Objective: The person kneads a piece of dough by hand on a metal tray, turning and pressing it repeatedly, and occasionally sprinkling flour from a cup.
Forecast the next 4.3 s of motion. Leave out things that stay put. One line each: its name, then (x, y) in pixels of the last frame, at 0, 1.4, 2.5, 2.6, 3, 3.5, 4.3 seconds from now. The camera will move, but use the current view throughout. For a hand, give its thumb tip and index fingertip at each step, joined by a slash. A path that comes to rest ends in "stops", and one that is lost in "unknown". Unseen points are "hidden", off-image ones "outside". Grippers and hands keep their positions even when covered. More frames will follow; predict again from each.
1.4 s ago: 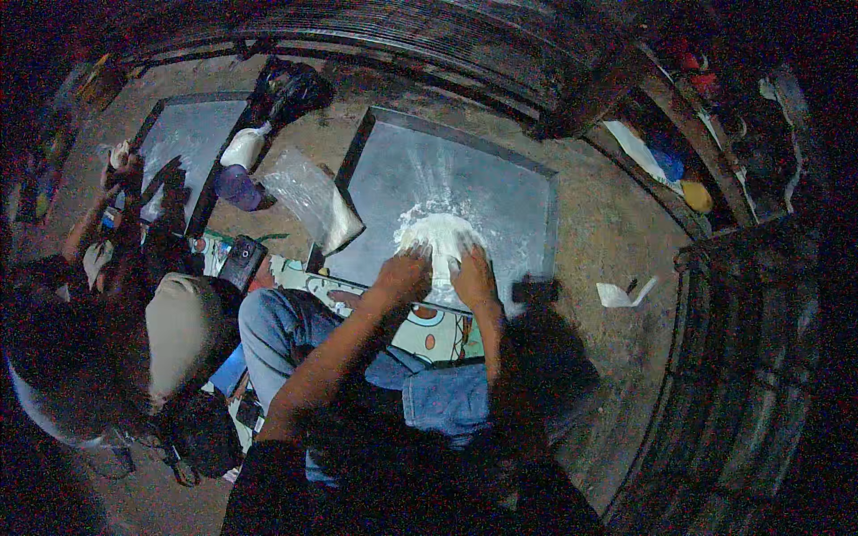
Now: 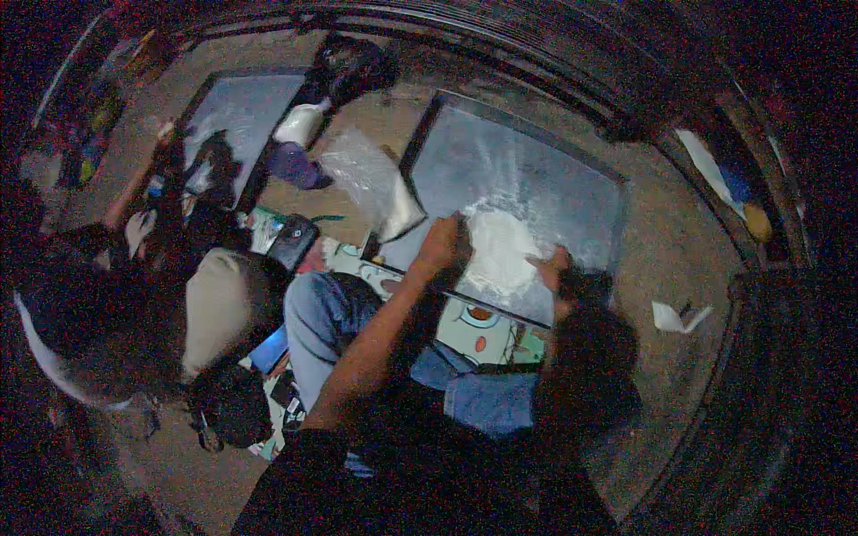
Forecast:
white dough: (500, 249) (494, 239) (503, 240) (508, 241) (500, 244) (506, 220) (501, 233)
left hand: (473, 240)/(468, 227) (452, 234)/(445, 225) (446, 232)/(439, 223) (444, 233)/(440, 223) (459, 242)/(443, 234) (459, 251)/(446, 242) (474, 245)/(460, 232)
right hand: (530, 259)/(544, 246) (475, 253)/(475, 223) (491, 240)/(503, 216) (500, 253)/(504, 228) (518, 276)/(514, 254) (485, 246)/(486, 216) (520, 261)/(538, 255)

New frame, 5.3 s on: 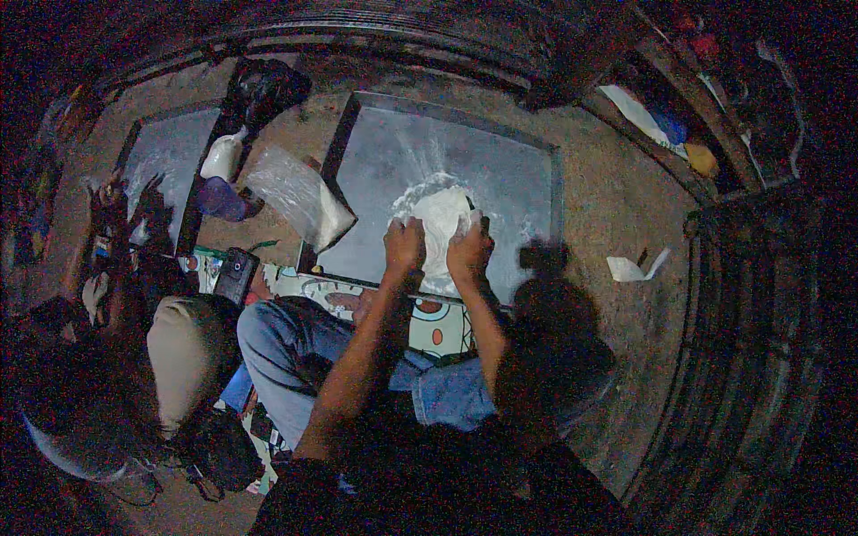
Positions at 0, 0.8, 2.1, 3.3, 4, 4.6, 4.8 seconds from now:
white dough: (440, 225) (425, 236) (430, 243) (436, 236) (431, 245) (427, 253) (435, 259)
left hand: (421, 222)/(411, 229) (387, 213)/(377, 217) (402, 241)/(396, 243) (423, 257)/(418, 242) (423, 251)/(417, 245) (424, 237)/(408, 232) (428, 230)/(423, 231)
right hand: (461, 223)/(473, 213) (480, 227)/(493, 219) (441, 245)/(443, 239) (441, 261)/(452, 246) (438, 255)/(447, 251) (418, 262)/(420, 252) (421, 263)/(420, 238)

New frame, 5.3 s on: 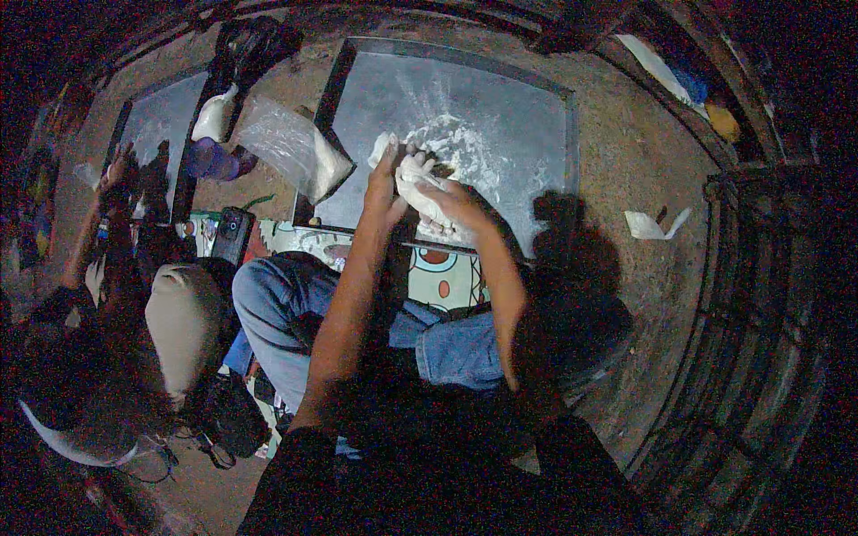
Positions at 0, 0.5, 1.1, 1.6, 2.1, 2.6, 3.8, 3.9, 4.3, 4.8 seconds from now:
white dough: (421, 190) (419, 201) (445, 186) (444, 181) (442, 181) (461, 184) (433, 179) (439, 176) (430, 164) (410, 184)
left hand: (385, 142)/(404, 141) (343, 143)/(368, 154) (421, 147)/(436, 153) (415, 155)/(432, 152) (415, 150)/(433, 152) (479, 196)/(459, 177) (415, 161)/(415, 173) (426, 173)/(423, 170) (428, 170)/(433, 156) (369, 145)/(378, 146)
right hand: (416, 194)/(413, 191) (438, 219)/(443, 217) (458, 176)/(470, 170) (445, 197)/(454, 173) (466, 172)/(475, 168) (480, 183)/(485, 181) (436, 181)/(455, 173) (441, 179)/(460, 169) (449, 181)/(440, 164) (417, 190)/(414, 174)

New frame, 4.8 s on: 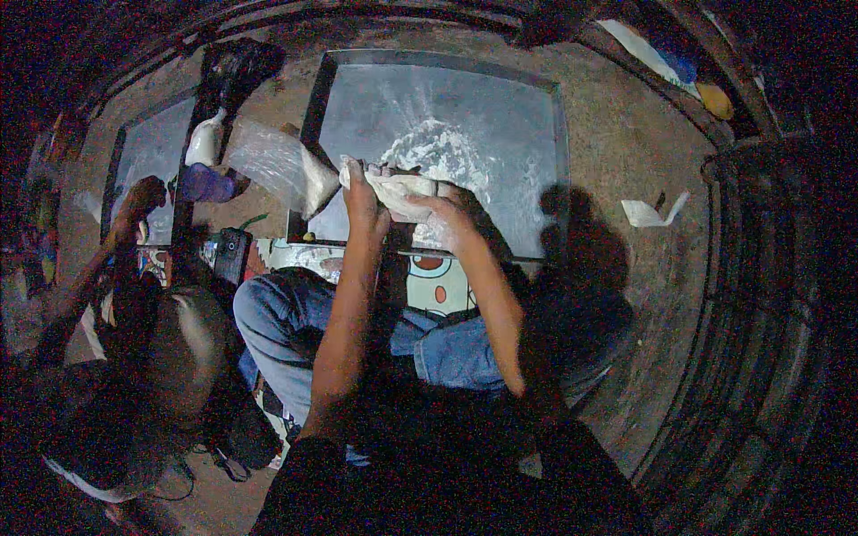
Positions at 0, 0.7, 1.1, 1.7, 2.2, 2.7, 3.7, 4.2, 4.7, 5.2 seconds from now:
white dough: (399, 193) (461, 199) (452, 195) (436, 185) (438, 180) (442, 189) (435, 204) (420, 171) (419, 188) (438, 177)
left hand: (357, 159)/(366, 159) (439, 179)/(445, 174) (459, 194)/(458, 193) (428, 189)/(421, 177) (436, 185)/(434, 174) (433, 188)/(434, 181) (425, 172)/(424, 185) (419, 170)/(416, 165) (414, 176)/(415, 182) (421, 189)/(417, 176)
right hand: (406, 197)/(402, 183) (464, 167)/(460, 168) (464, 169)/(474, 177) (442, 178)/(454, 170) (456, 166)/(451, 165) (444, 182)/(454, 174) (440, 173)/(450, 180) (438, 164)/(441, 167) (427, 186)/(437, 175) (446, 189)/(458, 169)

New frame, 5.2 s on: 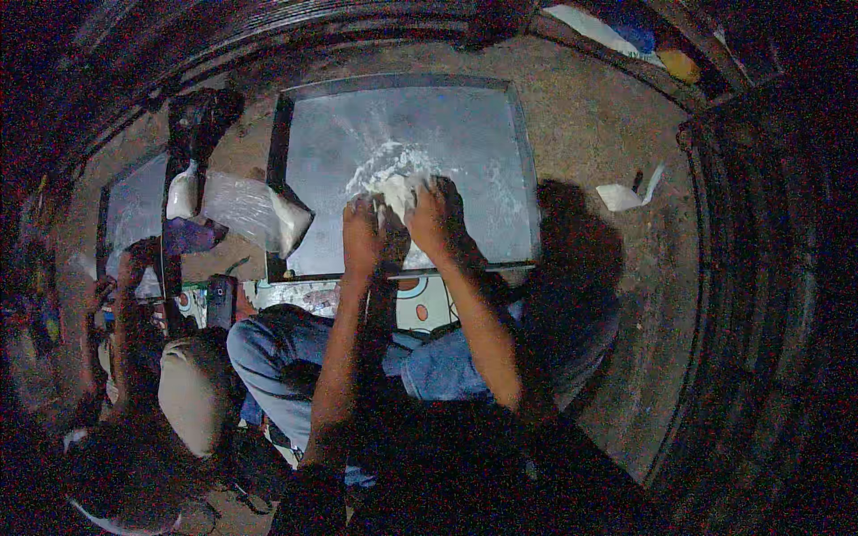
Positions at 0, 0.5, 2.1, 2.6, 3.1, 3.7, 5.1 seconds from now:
left hand: (383, 211)/(377, 198) (397, 236)/(387, 219) (391, 217)/(387, 186) (388, 230)/(384, 221) (412, 238)/(405, 234) (424, 248)/(416, 247) (388, 212)/(387, 192)
right hand: (406, 206)/(415, 184) (399, 223)/(398, 214) (412, 228)/(413, 224) (403, 225)/(406, 223) (421, 220)/(421, 212) (413, 190)/(414, 187) (394, 213)/(398, 209)

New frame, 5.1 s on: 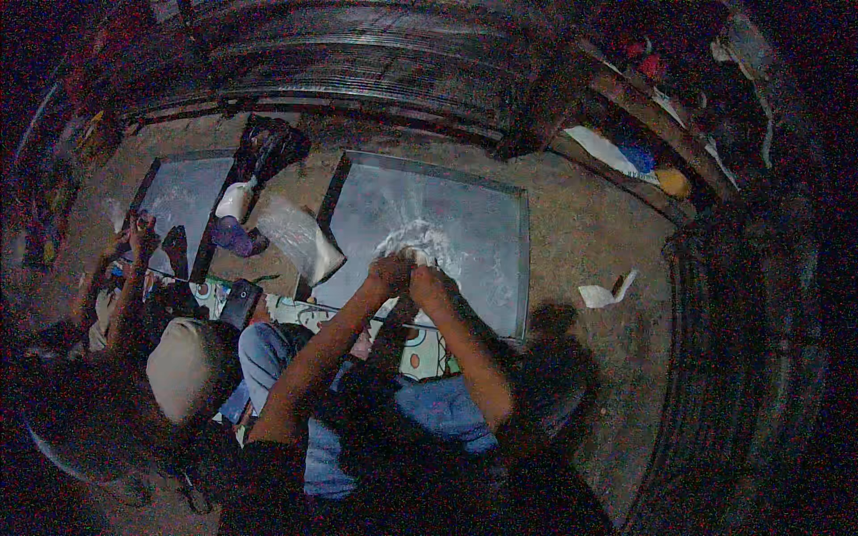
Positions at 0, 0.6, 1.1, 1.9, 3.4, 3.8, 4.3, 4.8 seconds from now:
left hand: (409, 279)/(413, 261) (412, 264)/(406, 246) (408, 316)/(404, 309) (418, 327)/(417, 319) (418, 284)/(415, 274) (424, 281)/(423, 255) (414, 282)/(407, 269) (404, 278)/(400, 263)
right hand: (415, 281)/(419, 279) (418, 307)/(421, 301) (419, 298)/(422, 294) (441, 301)/(447, 300) (434, 273)/(438, 266) (425, 286)/(419, 259) (416, 298)/(425, 275) (413, 279)/(417, 274)

